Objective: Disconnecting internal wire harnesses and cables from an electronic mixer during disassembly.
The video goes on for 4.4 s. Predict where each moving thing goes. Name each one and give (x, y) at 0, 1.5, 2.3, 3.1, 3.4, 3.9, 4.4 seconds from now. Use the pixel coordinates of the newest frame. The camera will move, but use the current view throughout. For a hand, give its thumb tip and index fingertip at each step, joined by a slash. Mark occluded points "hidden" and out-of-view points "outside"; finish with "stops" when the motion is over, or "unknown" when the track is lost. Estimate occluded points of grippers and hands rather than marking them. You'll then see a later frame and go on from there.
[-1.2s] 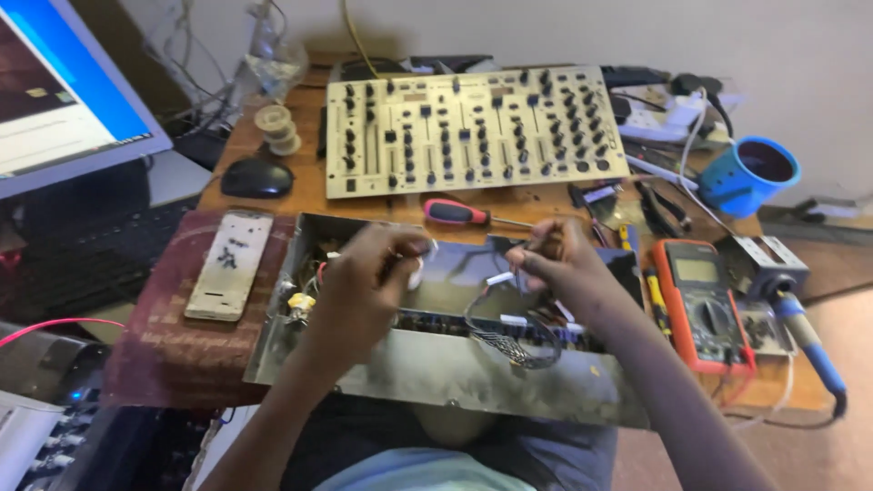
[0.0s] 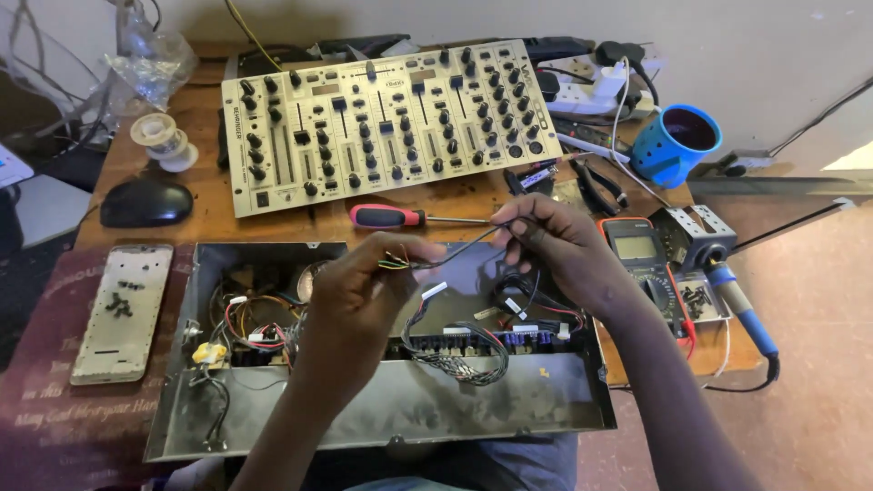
grey cable with coloured wire ends: (471, 241) (552, 208) (420, 246) (370, 272) (388, 277) (403, 314) (388, 312)
left hand: (429, 276)/(436, 260) (497, 308)/(520, 314) (515, 300)/(511, 314) (487, 330)/(498, 322) (403, 378)/(415, 358) (248, 282)/(264, 286) (230, 285)/(253, 268)
right hand: (515, 226)/(496, 224) (561, 194)/(571, 178) (437, 247)/(460, 245) (396, 282)/(389, 270) (415, 274)/(405, 268) (438, 302)/(421, 291) (389, 284)/(371, 271)

